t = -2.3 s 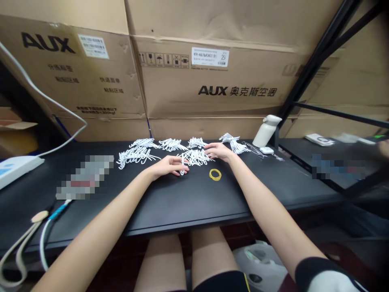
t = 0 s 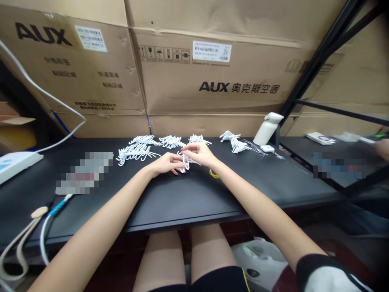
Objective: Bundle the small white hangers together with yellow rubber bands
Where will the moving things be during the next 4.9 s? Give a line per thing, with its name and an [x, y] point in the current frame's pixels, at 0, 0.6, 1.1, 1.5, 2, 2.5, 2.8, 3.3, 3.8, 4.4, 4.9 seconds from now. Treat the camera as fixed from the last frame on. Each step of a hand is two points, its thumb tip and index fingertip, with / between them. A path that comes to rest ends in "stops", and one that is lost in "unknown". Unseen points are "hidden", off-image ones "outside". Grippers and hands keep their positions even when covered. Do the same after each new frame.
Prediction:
left hand: [189, 165]/[190, 165] [187, 158]/[190, 162] [188, 162]/[191, 167] [188, 161]/[191, 166] [189, 160]/[191, 165] [189, 161]/[192, 164] [189, 161]/[192, 164] [189, 161]/[193, 164] [188, 157]/[193, 161] [189, 154]/[192, 162] [188, 153]/[191, 162]
right hand: [183, 152]/[182, 152] [184, 155]/[182, 150] [182, 157]/[183, 155] [189, 140]/[189, 145] [185, 154]/[184, 154] [187, 154]/[185, 154] [187, 152]/[185, 152] [187, 153]/[185, 153] [184, 151]/[185, 153] [184, 149]/[186, 149] [186, 146]/[187, 147]

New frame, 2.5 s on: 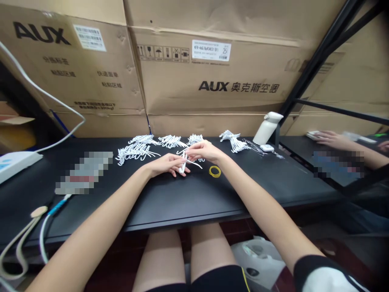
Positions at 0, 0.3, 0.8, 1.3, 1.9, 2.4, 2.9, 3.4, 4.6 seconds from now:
left hand: [188, 160]/[191, 164] [188, 160]/[192, 164] [188, 160]/[192, 163] [188, 157]/[192, 160] [188, 154]/[192, 161] [187, 152]/[191, 162] [187, 153]/[190, 158] [187, 153]/[190, 159] [186, 158]/[188, 162]
right hand: [186, 153]/[185, 154] [186, 152]/[184, 152] [186, 153]/[185, 153] [183, 151]/[185, 152] [184, 149]/[186, 149] [185, 146]/[186, 147] [185, 147]/[186, 147] [183, 147]/[185, 146] [203, 152]/[204, 151]

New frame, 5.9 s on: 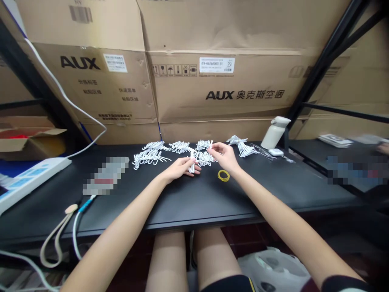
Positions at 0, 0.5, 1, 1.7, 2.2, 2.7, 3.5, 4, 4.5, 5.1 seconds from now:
left hand: [197, 159]/[199, 164] [202, 161]/[205, 165] [201, 161]/[204, 167] [201, 162]/[203, 158] [202, 163]/[202, 161] [203, 165]/[201, 161] [201, 162]/[200, 159] [199, 158]/[198, 157] [200, 162]/[199, 160] [201, 165]/[202, 162]
right hand: [209, 149]/[210, 150] [200, 157]/[200, 159] [198, 160]/[197, 164] [199, 165]/[201, 165] [199, 167]/[200, 167] [199, 167]/[201, 167] [200, 163]/[199, 162] [212, 155]/[211, 156] [219, 155]/[219, 152] [219, 145]/[216, 150]

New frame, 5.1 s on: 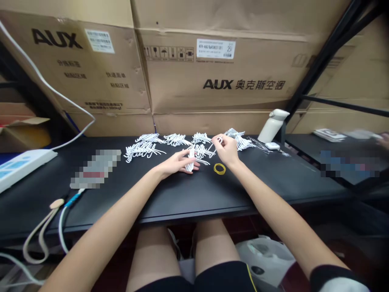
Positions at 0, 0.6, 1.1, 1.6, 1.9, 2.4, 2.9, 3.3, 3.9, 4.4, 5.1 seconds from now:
small white hanger: [215, 147] [200, 157] [198, 154] hidden hidden hidden hidden hidden hidden hidden hidden
right hand: [215, 138]/[213, 142] [200, 145]/[200, 155] [199, 151]/[200, 146] [197, 158]/[199, 155] [197, 157]/[198, 154] [197, 155]/[198, 155] [198, 153]/[199, 155] [199, 153]/[198, 155] [197, 154]/[198, 154] [196, 154]/[197, 154] [210, 142]/[209, 145]

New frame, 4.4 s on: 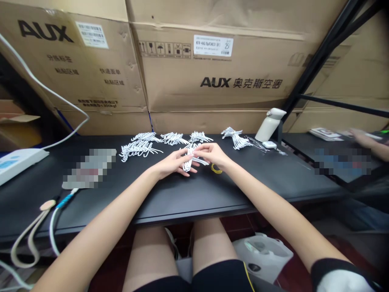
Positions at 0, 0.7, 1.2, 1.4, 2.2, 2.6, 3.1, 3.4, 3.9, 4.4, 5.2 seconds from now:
small white hanger: hidden hidden [203, 151] [205, 150] [205, 135] [195, 150] hidden hidden hidden hidden hidden
left hand: [195, 155]/[198, 154] [190, 151]/[191, 147] [189, 150]/[188, 148] [190, 150]/[188, 150] [191, 151]/[190, 150] [192, 154]/[193, 150] [191, 151]/[192, 148] [190, 151]/[191, 148] [191, 152]/[193, 152] stops
right hand: [194, 153]/[194, 153] [207, 141]/[207, 144] [210, 152]/[208, 154] [216, 154]/[213, 155] [214, 139]/[216, 139] [203, 149]/[205, 148] [200, 151]/[201, 151] [198, 152]/[200, 153] [196, 157]/[198, 156] stops

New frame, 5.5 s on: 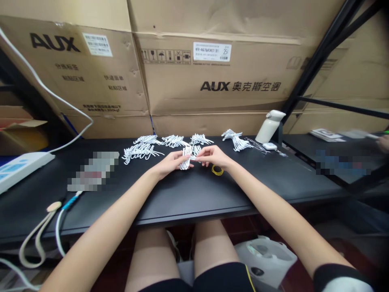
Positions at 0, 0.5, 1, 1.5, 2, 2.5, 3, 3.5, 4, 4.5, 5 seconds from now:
right hand: [196, 160]/[197, 159] [196, 160]/[198, 161] [196, 161]/[198, 161] [196, 160]/[198, 161] [196, 160]/[197, 160] [196, 160]/[197, 160] [196, 160]/[197, 160] [196, 161]/[194, 161] [192, 161]/[192, 163] [190, 163]/[192, 165] [208, 147]/[207, 147]

